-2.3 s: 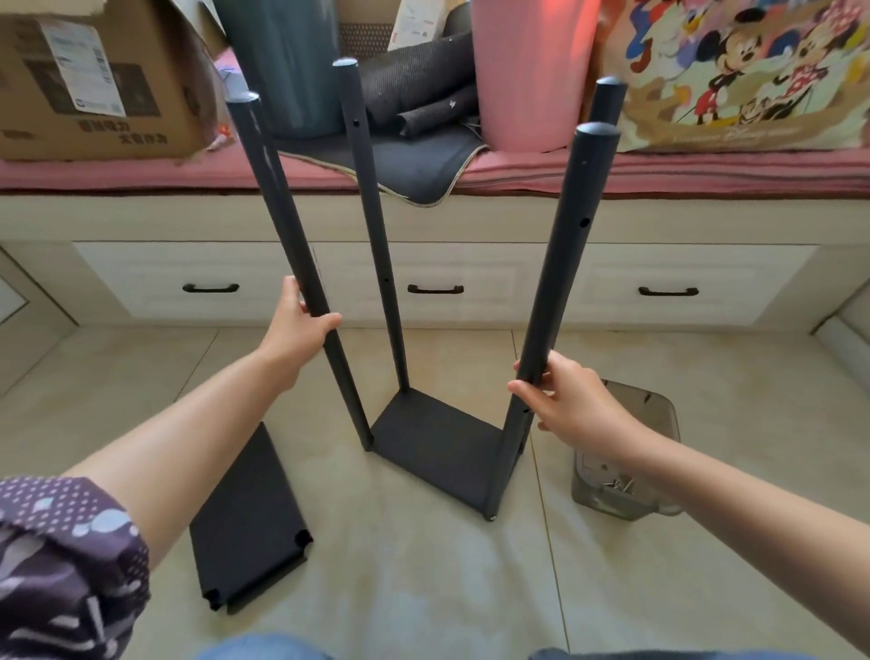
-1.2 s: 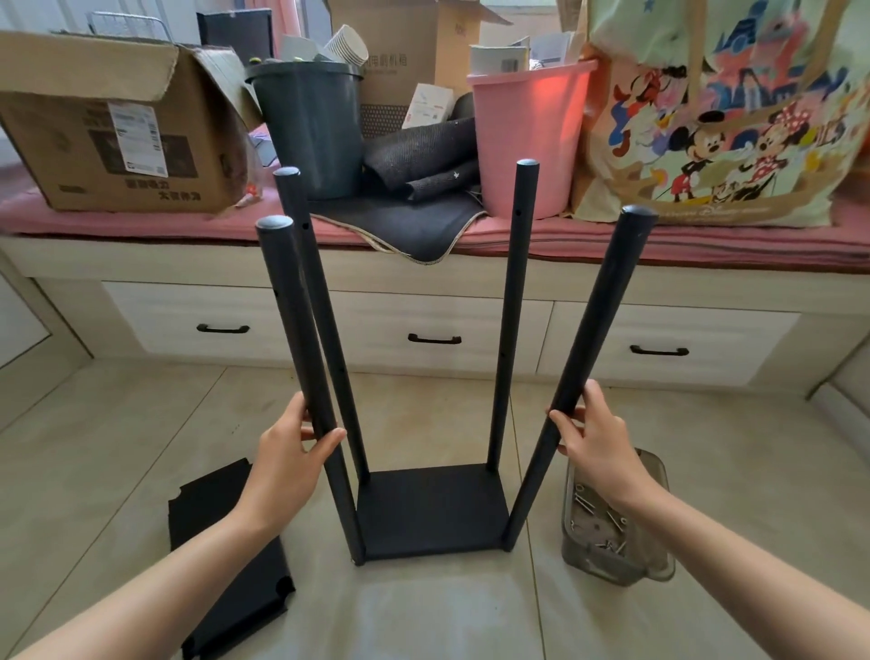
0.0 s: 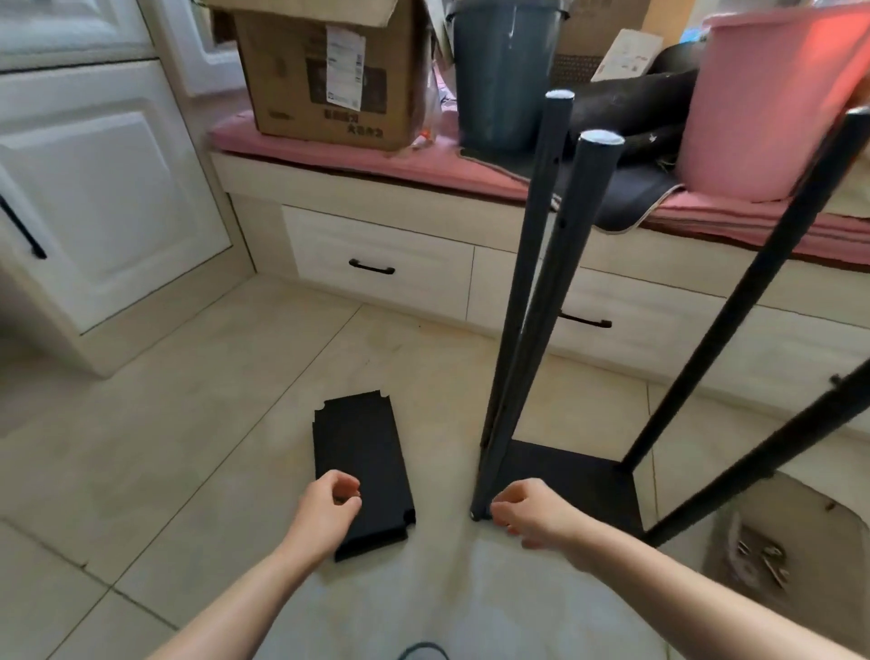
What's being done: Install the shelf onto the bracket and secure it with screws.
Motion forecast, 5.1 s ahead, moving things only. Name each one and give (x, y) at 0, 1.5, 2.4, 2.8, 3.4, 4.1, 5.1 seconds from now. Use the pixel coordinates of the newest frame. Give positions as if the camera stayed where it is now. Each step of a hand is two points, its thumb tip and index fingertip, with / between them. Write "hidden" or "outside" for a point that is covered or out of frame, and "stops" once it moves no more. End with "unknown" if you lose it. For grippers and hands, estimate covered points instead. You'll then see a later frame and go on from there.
black notched shelf panel: (363, 465) (361, 451) (356, 411) (350, 347) (483, 163) (773, 13) (728, 130)
left hand: (352, 499)/(357, 488) (333, 494)/(318, 483) (292, 402)/(304, 398) (210, 320)/(229, 324) (223, 148)/(250, 153) outside (573, 72)/(576, 94)
right hand: (499, 511)/(494, 524) (399, 487)/(410, 483) (423, 433)/(427, 421) (470, 339)/(467, 343) (834, 8)/(767, 83) outside outside

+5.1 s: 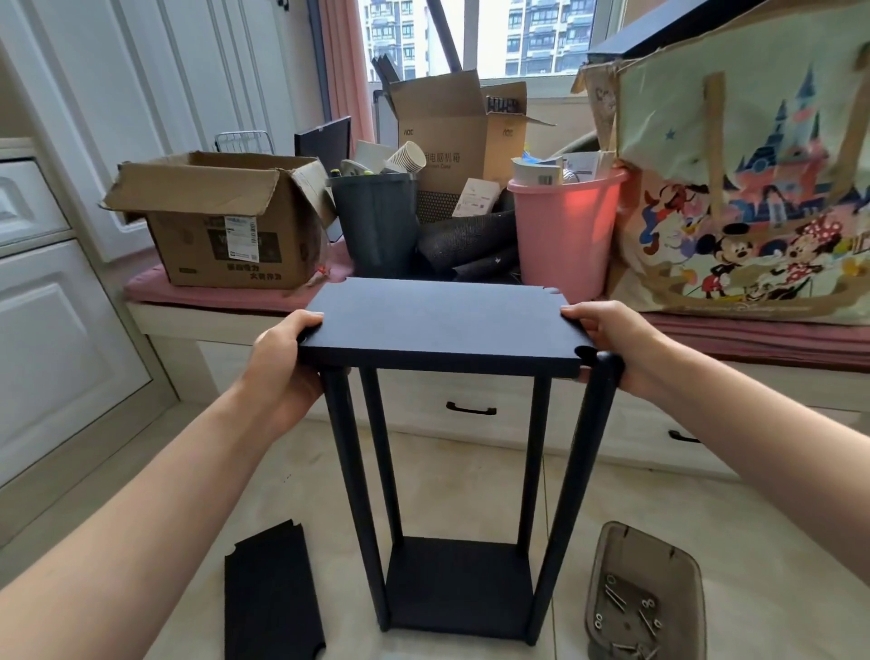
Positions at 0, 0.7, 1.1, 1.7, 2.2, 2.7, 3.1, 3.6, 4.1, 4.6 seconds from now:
black notched shelf panel: (446, 323) (464, 324) (474, 327) (475, 332) (477, 339) (475, 352) (471, 357) (466, 361) (462, 359) (464, 369)
left hand: (324, 314)/(337, 318) (350, 317)/(347, 322) (361, 325)/(350, 326) (349, 308)/(362, 329) (359, 298)/(367, 306) (355, 337)/(381, 347) (351, 366)/(368, 343) (352, 365)/(353, 347) (345, 357)/(349, 351) (344, 360)/(355, 348)
right hand: (557, 314)/(553, 328) (571, 313)/(557, 328) (585, 311)/(569, 324) (591, 314)/(576, 325) (592, 317)/(581, 331) (591, 319)/(577, 335) (577, 327)/(568, 347) (569, 332)/(556, 343) (564, 338)/(565, 349) (579, 366)/(570, 377)

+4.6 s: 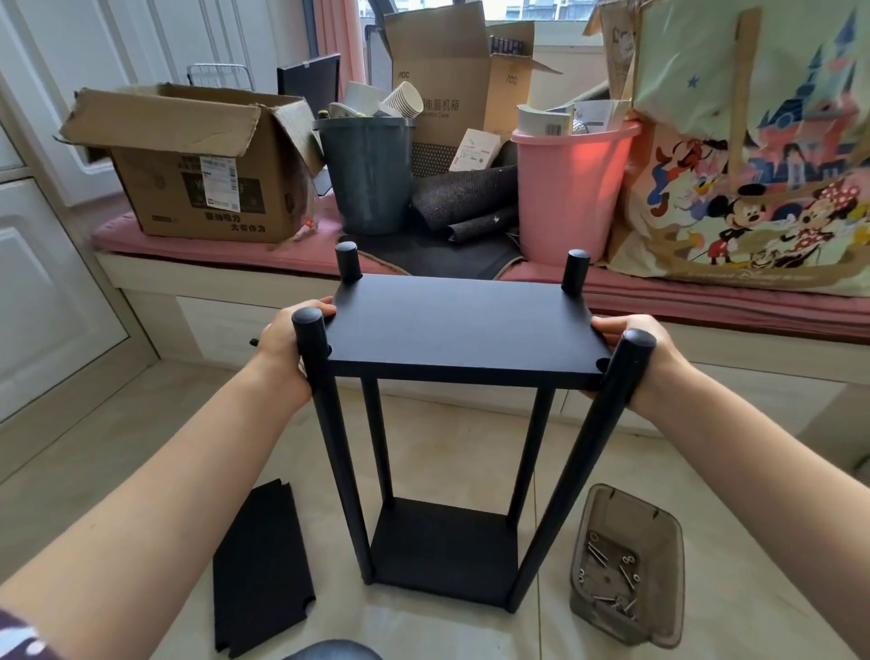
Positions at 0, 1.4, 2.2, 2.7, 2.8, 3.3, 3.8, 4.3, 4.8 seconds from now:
black four-post rack frame with base: (446, 550) (446, 550) (446, 550) (446, 550) (446, 550) (446, 550) (446, 550) (448, 527) (436, 547)
black notched shelf panel: (465, 327) (457, 408) (457, 420) (457, 431) (458, 429) (454, 450) (453, 459) (458, 444) (442, 441)
left hand: (335, 314)/(348, 302) (348, 397)/(355, 387) (354, 409)/(360, 396) (357, 420)/(360, 407) (356, 420)/(360, 408) (361, 439)/(361, 425) (361, 449)/(362, 434) (359, 447)/(361, 438) (368, 473)/(345, 460)
right hand: (588, 327)/(578, 337) (559, 408)/(558, 426) (550, 421)/(551, 436) (549, 429)/(547, 445) (551, 425)/(550, 440) (547, 448)/(544, 463) (543, 458)/(539, 472) (571, 440)/(554, 445) (492, 512)/(493, 484)

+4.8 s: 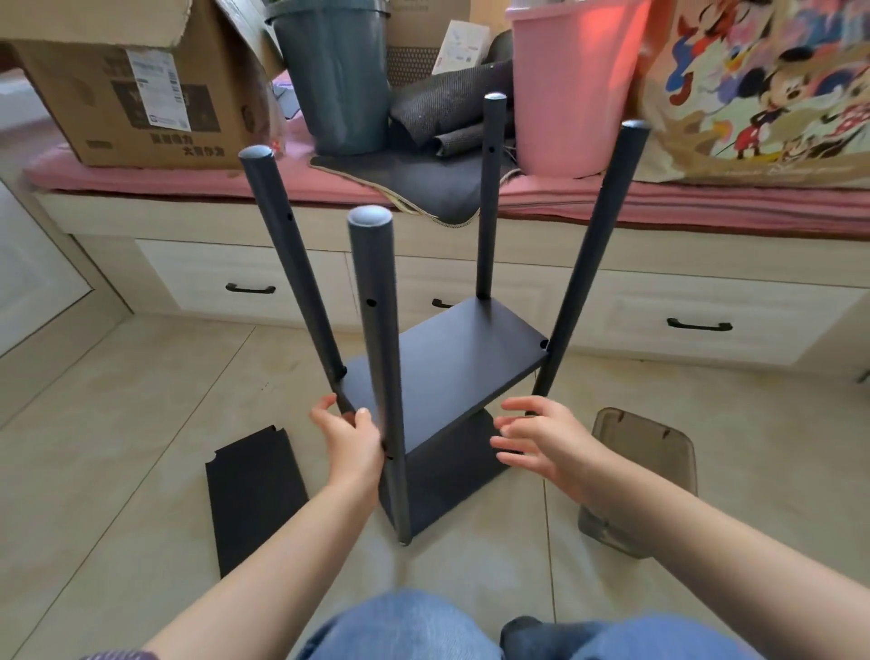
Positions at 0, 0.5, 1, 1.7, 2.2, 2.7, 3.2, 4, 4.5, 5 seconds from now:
black four-post rack frame with base: (442, 476) (422, 531) (417, 520) (445, 499) (464, 475) (460, 474) (467, 478) (445, 474) (455, 477) (456, 474)
black notched shelf panel: (442, 367) (446, 384) (443, 388) (453, 369) (464, 353) (446, 359) (443, 357) (439, 351) stops
left hand: (362, 405)/(336, 393) (395, 442)/(322, 415) (374, 385)/(377, 380) (403, 443)/(419, 435) (452, 376)/(460, 383) (468, 387)/(457, 385) (472, 387)/(474, 382) (468, 380)/(466, 380) (467, 387)/(467, 382) (469, 379)/(467, 378)
right hand: (501, 435)/(500, 408) (392, 472)/(446, 409) (419, 458)/(430, 445) (516, 394)/(524, 376) (549, 371)/(532, 358) (530, 353)/(533, 333) (528, 403)/(514, 382) (484, 411)/(485, 400) (490, 412)/(490, 400) (491, 403)/(493, 388)

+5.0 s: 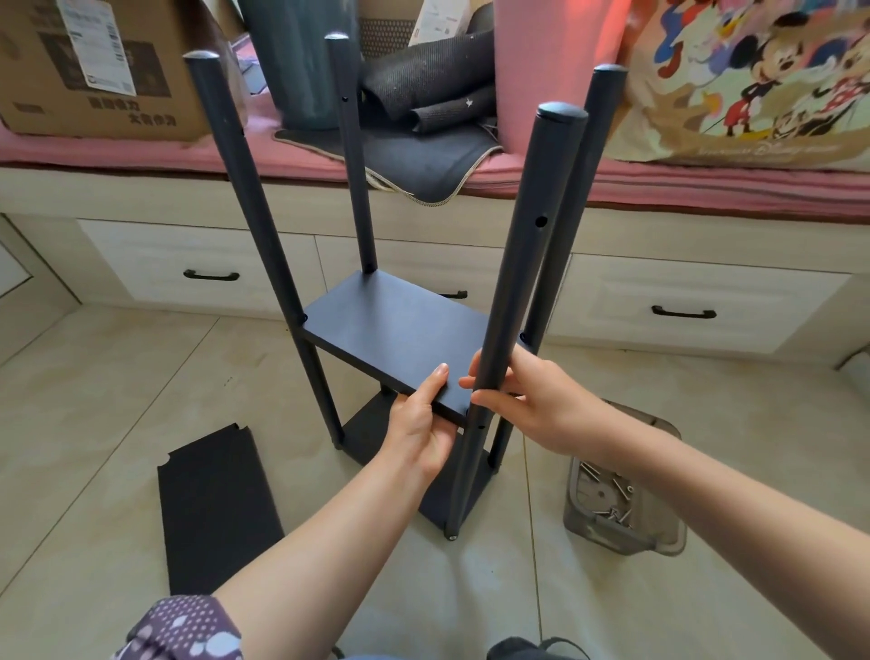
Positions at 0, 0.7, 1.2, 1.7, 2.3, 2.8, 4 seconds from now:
black notched shelf panel: (408, 339) (426, 342) (437, 345) (426, 351) (431, 357) (438, 356) (406, 355)
translucent gray plastic tub of screws: (624, 483) (624, 483) (621, 474) (560, 516) (551, 532) stops
left hand: (446, 368)/(444, 367) (475, 380)/(470, 370) (477, 379)/(478, 372) (468, 389)/(464, 382) (467, 395)/(472, 389) (472, 395)/(478, 392) (472, 408)/(473, 410)
right hand: (471, 393)/(472, 375) (601, 441)/(594, 430) (556, 501)/(566, 482) (493, 565)/(501, 529) (519, 519)/(509, 510) (522, 509)/(514, 505) (528, 473)/(527, 465)

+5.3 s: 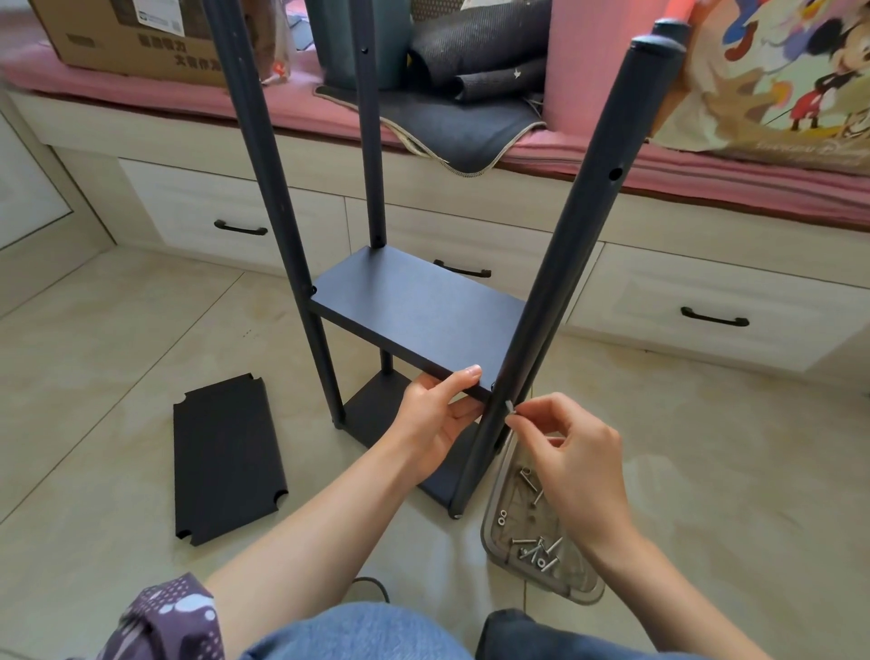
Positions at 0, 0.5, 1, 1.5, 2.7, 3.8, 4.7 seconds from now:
left hand: (478, 368)/(477, 372) (480, 365)/(484, 359) (479, 362)/(484, 352) (480, 362)/(485, 353) (484, 350)/(505, 341) (487, 364)/(498, 374) (516, 413)/(526, 368)
right hand: (508, 419)/(512, 423) (518, 424)/(521, 427) (519, 426)/(521, 426) (511, 414)/(516, 415) (500, 420)/(501, 384) (503, 422)/(508, 354) (522, 403)/(529, 345)

